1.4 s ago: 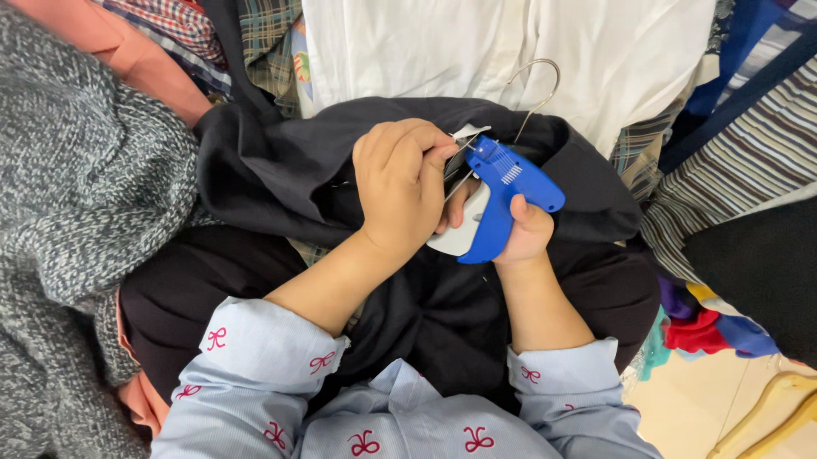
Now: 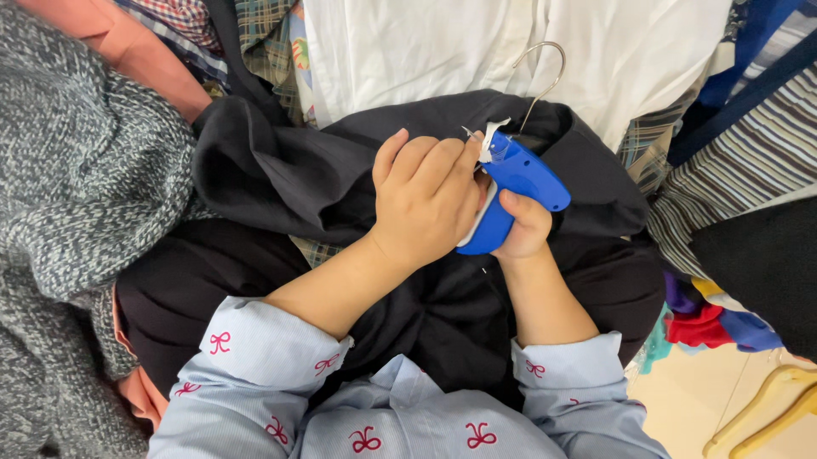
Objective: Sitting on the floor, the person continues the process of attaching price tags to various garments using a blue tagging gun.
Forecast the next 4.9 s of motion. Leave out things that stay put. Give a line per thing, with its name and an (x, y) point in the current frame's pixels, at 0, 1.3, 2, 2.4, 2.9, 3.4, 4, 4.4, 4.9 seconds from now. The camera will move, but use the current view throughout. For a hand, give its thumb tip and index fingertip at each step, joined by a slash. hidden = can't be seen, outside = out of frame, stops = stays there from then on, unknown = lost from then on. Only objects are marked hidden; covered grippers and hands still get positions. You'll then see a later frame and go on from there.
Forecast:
blue tagging gun: (516, 186) (608, 307) outside outside stops
dark navy top on hanger: (428, 249) (444, 303) (465, 315) (481, 404) (451, 379) (463, 428) outside outside outside
left hand: (478, 177)/(482, 147) (404, 124)/(386, 106) (363, 235)/(355, 189) (389, 201)/(377, 185) (341, 203)/(309, 162) (209, 139)/(209, 127) (270, 239)/(260, 186) (276, 274)/(233, 213) (256, 321)/(97, 303)
right hand: (500, 202)/(474, 157) (572, 263)/(532, 256) (623, 359)/(703, 373) (594, 270)/(632, 252) (551, 207)/(570, 180) (594, 231)/(591, 191) (630, 294)/(643, 264) (680, 284)/(705, 251) (660, 251)/(688, 225)

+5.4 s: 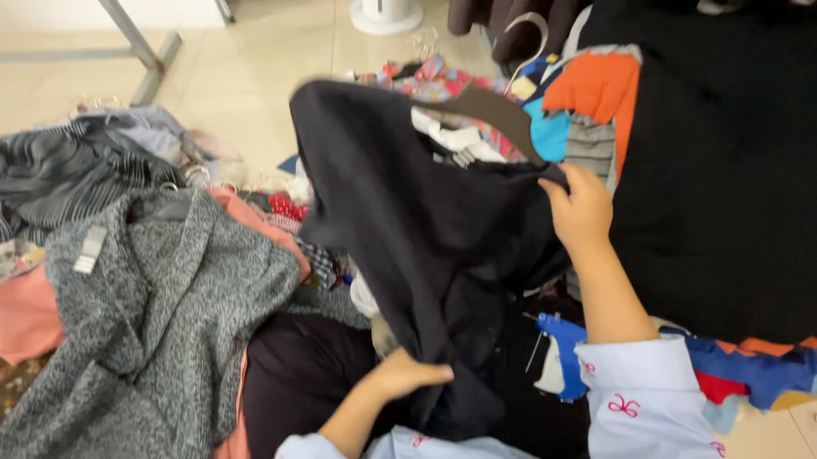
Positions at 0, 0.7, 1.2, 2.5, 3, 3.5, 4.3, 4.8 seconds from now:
dark navy top on hanger: (428, 229) (245, 316) (205, 357) (192, 286) stops
white collared shirt on hanger: (453, 134) (453, 134) (453, 134) (453, 134) (412, 175) (405, 194) (401, 194) (408, 226)
brown plaid shirt on hanger: (364, 331) (364, 331) (364, 331) (364, 331) (364, 331) (364, 331) (364, 331) (378, 156)
left hand: (445, 375)/(439, 343) outside (131, 426)/(89, 419) (391, 363)/(380, 322) (375, 253)/(358, 248) (372, 250)/(368, 250) (377, 262)/(376, 255) (394, 328)/(384, 336)
right hand: (545, 189)/(554, 176) (364, 179)/(381, 181) (263, 224)/(270, 203) (409, 320)/(424, 303) (437, 191)/(453, 181) (480, 160)/(486, 158) (452, 157)/(463, 148) (446, 185)/(453, 175)

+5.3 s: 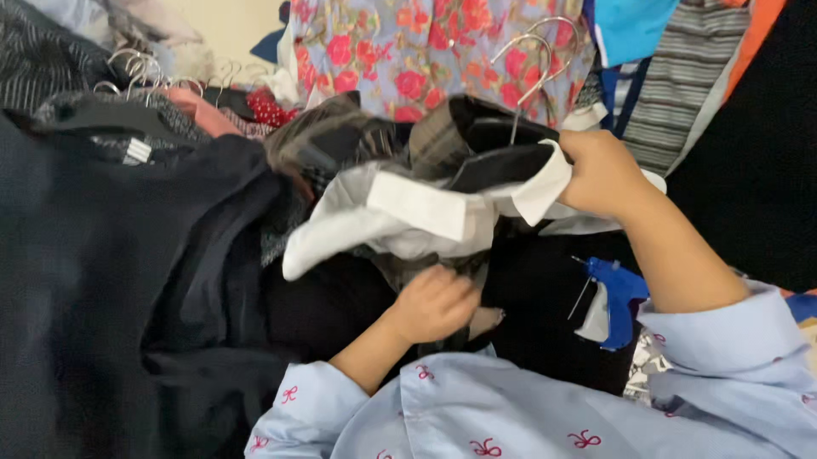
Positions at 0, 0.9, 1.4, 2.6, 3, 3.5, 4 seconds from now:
white collared shirt on hanger: (440, 210) (443, 236) (449, 238) (436, 236) stops
brown plaid shirt on hanger: (408, 147) (413, 174) stops
striped price tag: hidden hidden hidden hidden hidden (657, 399) (701, 341)
left hand: (476, 312)/(481, 302) (452, 293)/(450, 288) (452, 268)/(437, 263) (546, 340)/(561, 340) (516, 327)/(524, 322) (522, 324)/(529, 322) (504, 332)/(508, 319)
right hand: (533, 183)/(549, 171) (463, 261)/(454, 228) (465, 298)/(460, 272) (670, 363)/(668, 358) (620, 398)/(658, 403) (646, 412)/(661, 402) (710, 378)/(720, 359)

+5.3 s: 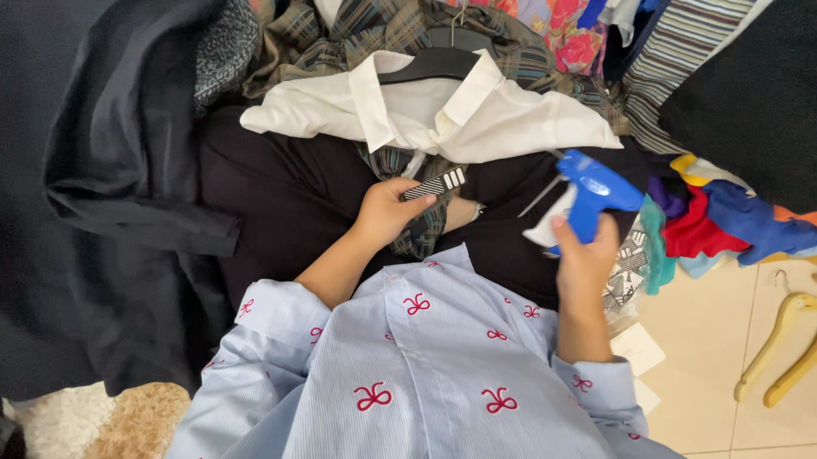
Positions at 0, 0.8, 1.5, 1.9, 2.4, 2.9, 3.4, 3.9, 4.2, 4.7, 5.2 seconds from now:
blue tagging gun: (588, 194) (488, 203) (486, 221) (496, 138) (502, 129) (504, 131) (537, 120) (529, 124) (523, 130) (522, 140) (469, 168)
striped price tag: (434, 185) (430, 193) (452, 211) (448, 123) (460, 112) (462, 116) (472, 113) (483, 109) (481, 111) (482, 117) (425, 162)
left hand: (435, 205)/(431, 197) (428, 204)/(429, 194) (450, 201)/(455, 197) (435, 110)/(431, 98) (411, 81)/(394, 72) (422, 90)/(425, 71) (470, 148)/(478, 133) (422, 134)/(419, 113) (398, 107)/(358, 98) (389, 119)/(376, 103) (403, 143)/(400, 143)
right hand: (557, 221)/(581, 224) (471, 236)/(489, 230) (455, 247)/(474, 186) (486, 156)/(456, 128) (502, 147)/(470, 118) (505, 151)/(477, 113) (561, 132)/(512, 85) (536, 137)/(504, 108) (524, 145)/(501, 114) (519, 160)/(489, 124) (462, 199)/(438, 186)

